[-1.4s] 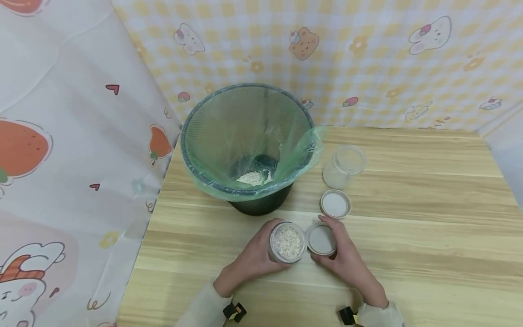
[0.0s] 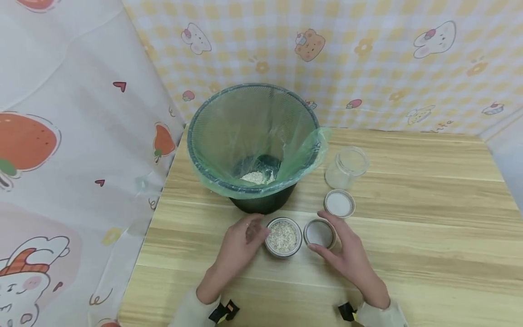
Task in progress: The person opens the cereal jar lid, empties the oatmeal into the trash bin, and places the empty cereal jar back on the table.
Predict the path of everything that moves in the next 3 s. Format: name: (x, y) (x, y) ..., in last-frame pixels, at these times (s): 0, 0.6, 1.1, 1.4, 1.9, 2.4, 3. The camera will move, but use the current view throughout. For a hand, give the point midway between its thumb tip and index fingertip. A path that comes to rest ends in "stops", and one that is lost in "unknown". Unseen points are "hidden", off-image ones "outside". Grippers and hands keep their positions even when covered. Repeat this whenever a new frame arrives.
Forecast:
clear oatmeal jar: (283, 237) (283, 238) (281, 241) (283, 242) (283, 243) (283, 242) (302, 230)
left hand: (265, 225) (270, 233) (262, 239) (263, 241) (266, 244) (247, 216) (202, 195)
right hand: (312, 232) (287, 241) (283, 243) (282, 244) (278, 246) (283, 243) (303, 231)

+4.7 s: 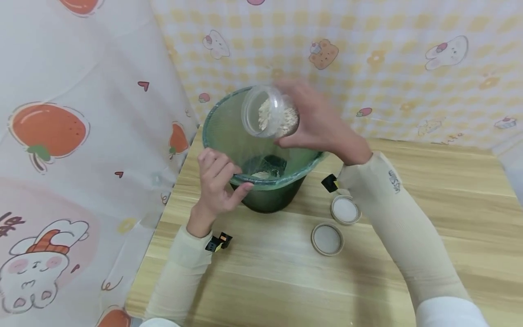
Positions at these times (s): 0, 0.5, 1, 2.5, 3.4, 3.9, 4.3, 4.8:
clear oatmeal jar: (270, 113) (267, 135) (269, 128) (271, 122) (270, 119) (274, 123) stops
right hand: (270, 114) (268, 132) (269, 128) (269, 120) (267, 122) (274, 124) stops

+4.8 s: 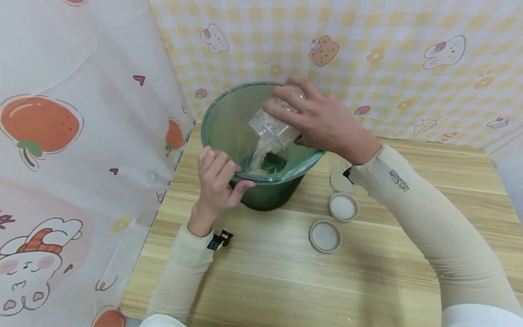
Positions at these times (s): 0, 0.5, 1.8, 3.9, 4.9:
right hand: (278, 120) (278, 119) (277, 111) (273, 112) (278, 105)

